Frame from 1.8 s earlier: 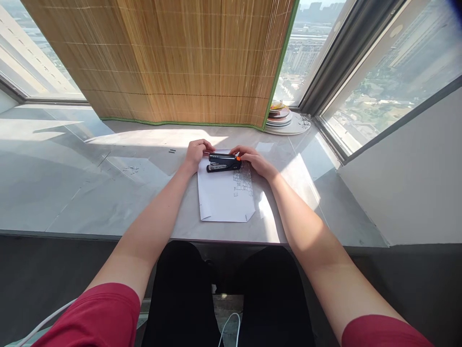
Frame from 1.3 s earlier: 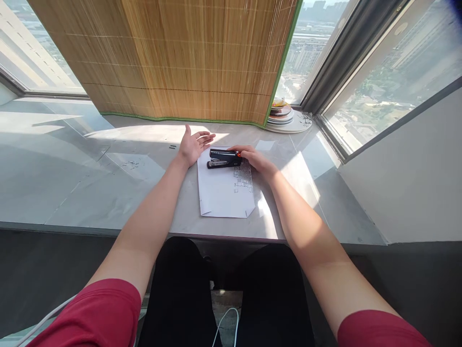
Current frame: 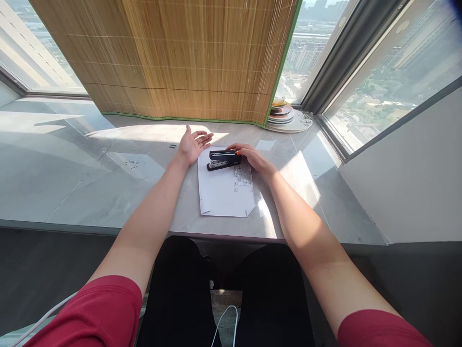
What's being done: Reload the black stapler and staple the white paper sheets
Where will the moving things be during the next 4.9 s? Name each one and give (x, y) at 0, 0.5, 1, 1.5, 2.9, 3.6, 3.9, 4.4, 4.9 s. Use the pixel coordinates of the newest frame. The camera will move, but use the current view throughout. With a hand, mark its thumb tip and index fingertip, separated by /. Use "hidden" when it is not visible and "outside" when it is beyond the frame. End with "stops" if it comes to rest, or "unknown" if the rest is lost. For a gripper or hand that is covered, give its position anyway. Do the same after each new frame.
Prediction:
black stapler with orange button: (224, 159) (224, 158) (224, 159) (235, 140) (235, 149) (229, 166) stops
left hand: (190, 119)/(205, 132) (191, 120)/(205, 132) (193, 120)/(205, 133) (204, 125)/(212, 134) (211, 135)/(214, 136) (223, 142)/(225, 139) (223, 145)/(228, 138) (210, 128)/(214, 137) (176, 149)/(179, 144)
right hand: (236, 153)/(228, 151) (234, 152)/(228, 152) (224, 163)/(226, 154) (237, 145)/(234, 133) (232, 153)/(234, 147) (233, 148)/(225, 152) (228, 155)/(217, 156) (250, 134)/(245, 133) (262, 144)/(258, 140)

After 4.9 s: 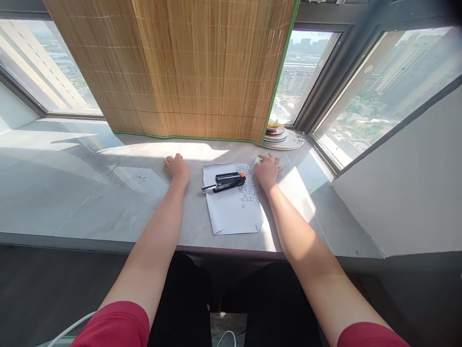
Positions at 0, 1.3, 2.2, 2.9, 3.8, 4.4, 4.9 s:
black stapler with orange button: (229, 181) (234, 163) (235, 163) (235, 163) (234, 163) (237, 162) (239, 158)
left hand: (180, 165)/(183, 160) (217, 156)/(221, 155) (218, 166)/(219, 162) (218, 166)/(221, 162) (218, 166)/(221, 163) (219, 165)/(219, 157) (221, 159)/(215, 152)
right hand: (260, 161)/(256, 157) (236, 167)/(237, 162) (235, 167)/(238, 162) (235, 167)/(238, 163) (234, 167)/(238, 163) (237, 165)/(241, 161) (239, 162)/(243, 158)

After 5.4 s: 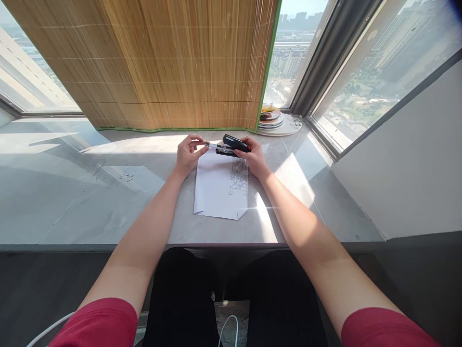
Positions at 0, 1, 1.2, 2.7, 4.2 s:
black stapler with orange button: (233, 147) (230, 151) (229, 153) (239, 144) (240, 161)
white paper sheets: (221, 186) (221, 186) (221, 186) (217, 173) (204, 165)
left hand: (211, 147)/(202, 142) (217, 155)/(209, 145) (218, 156)/(209, 144) (211, 158)/(208, 152) (225, 177)/(230, 164)
right hand: (234, 150)/(238, 146) (230, 155)/(234, 150) (230, 157)/(233, 150) (240, 146)/(243, 143) (239, 157)/(240, 163)

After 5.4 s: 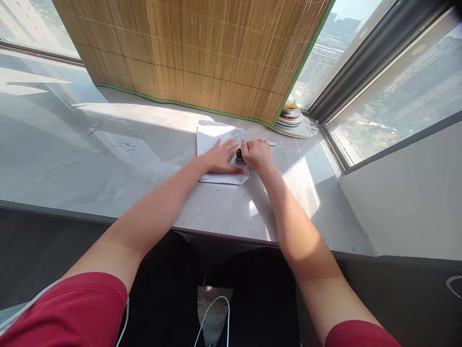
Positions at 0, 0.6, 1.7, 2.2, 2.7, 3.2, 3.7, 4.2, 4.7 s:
black stapler with orange button: (242, 154) (241, 155) (256, 156) (266, 134) (237, 144) (254, 168) (281, 183) (281, 183) (189, 164)
white paper sheets: (222, 154) (222, 153) (222, 155) (218, 153) (225, 158) (243, 175) (265, 184) (244, 177) (177, 171)
left hand: (242, 171)/(245, 144) (243, 170)/(244, 143) (241, 165)/(242, 146) (234, 157)/(240, 138) (224, 137)/(228, 130) (208, 129)/(195, 130) (213, 139)/(199, 137) (200, 115)/(188, 131) (60, 95)/(107, 117)
right hand: (241, 141)/(242, 156) (239, 144)/(242, 155) (255, 136)/(254, 150) (263, 133)/(267, 135) (237, 146)/(239, 144) (254, 172)/(257, 171) (285, 149)/(281, 149) (246, 151)/(249, 141) (177, 143)/(179, 131)

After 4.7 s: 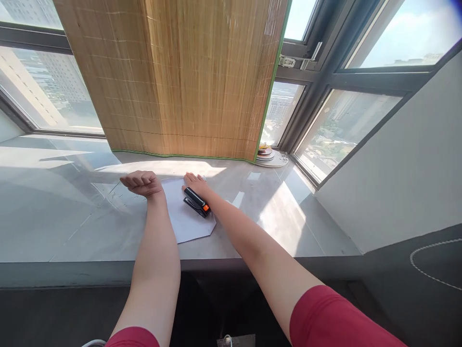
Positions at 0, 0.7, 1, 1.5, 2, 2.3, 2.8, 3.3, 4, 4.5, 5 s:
black stapler with orange button: (196, 202) (244, 209) (244, 209) (243, 209) (234, 189) (237, 189) (237, 190) (236, 188) (233, 187) (232, 177) (243, 175)
white paper sheets: (186, 210) (238, 211) (246, 205) stops
left hand: (112, 170)/(137, 178) (211, 173)/(207, 175) (227, 189)/(231, 188) (226, 185)/(230, 182) (222, 184)/(226, 185) (221, 183)/(229, 182) (220, 184)/(228, 183) (219, 173)/(223, 173) (205, 158)/(219, 161) (209, 166)/(225, 170) (216, 173)/(221, 170)
right hand: (183, 187)/(184, 177) (230, 189)/(230, 179) (230, 187)/(229, 178) (238, 213)/(241, 206) (231, 189)/(225, 180) (247, 172)/(240, 176) (245, 194)/(240, 190) (249, 186)/(242, 183) (235, 192)/(231, 182) (242, 181)/(229, 180) (242, 178)/(241, 170)

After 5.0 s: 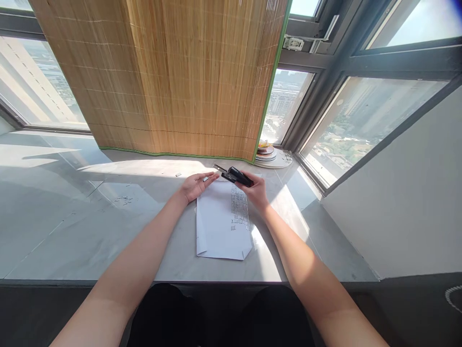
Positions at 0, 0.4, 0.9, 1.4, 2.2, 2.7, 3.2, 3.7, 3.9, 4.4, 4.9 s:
black stapler with orange button: (238, 177) (226, 199) (227, 199) (227, 199) (225, 198) (234, 187) (233, 188) (242, 187) (232, 192) (222, 195) (266, 200)
strip of staples: hidden (217, 177) (220, 181) (239, 180) (265, 177) stops
left hand: (207, 175)/(213, 171) (217, 177)/(218, 174) (221, 183)/(218, 179) (187, 182)/(185, 176) (205, 170)/(205, 170) (215, 177)/(215, 173) (220, 188)/(221, 186) (219, 188)/(219, 186) (223, 192)/(222, 182) (206, 172)/(194, 185) (207, 172)/(194, 184)
right hand: (236, 182)/(235, 172) (227, 197)/(222, 191) (227, 191)/(220, 184) (266, 183)/(262, 177) (224, 201)/(220, 190) (232, 189)/(230, 180) (232, 190)/(230, 181) (240, 190)/(239, 181) (230, 195)/(228, 186) (221, 198)/(218, 188) (279, 180)/(271, 179)

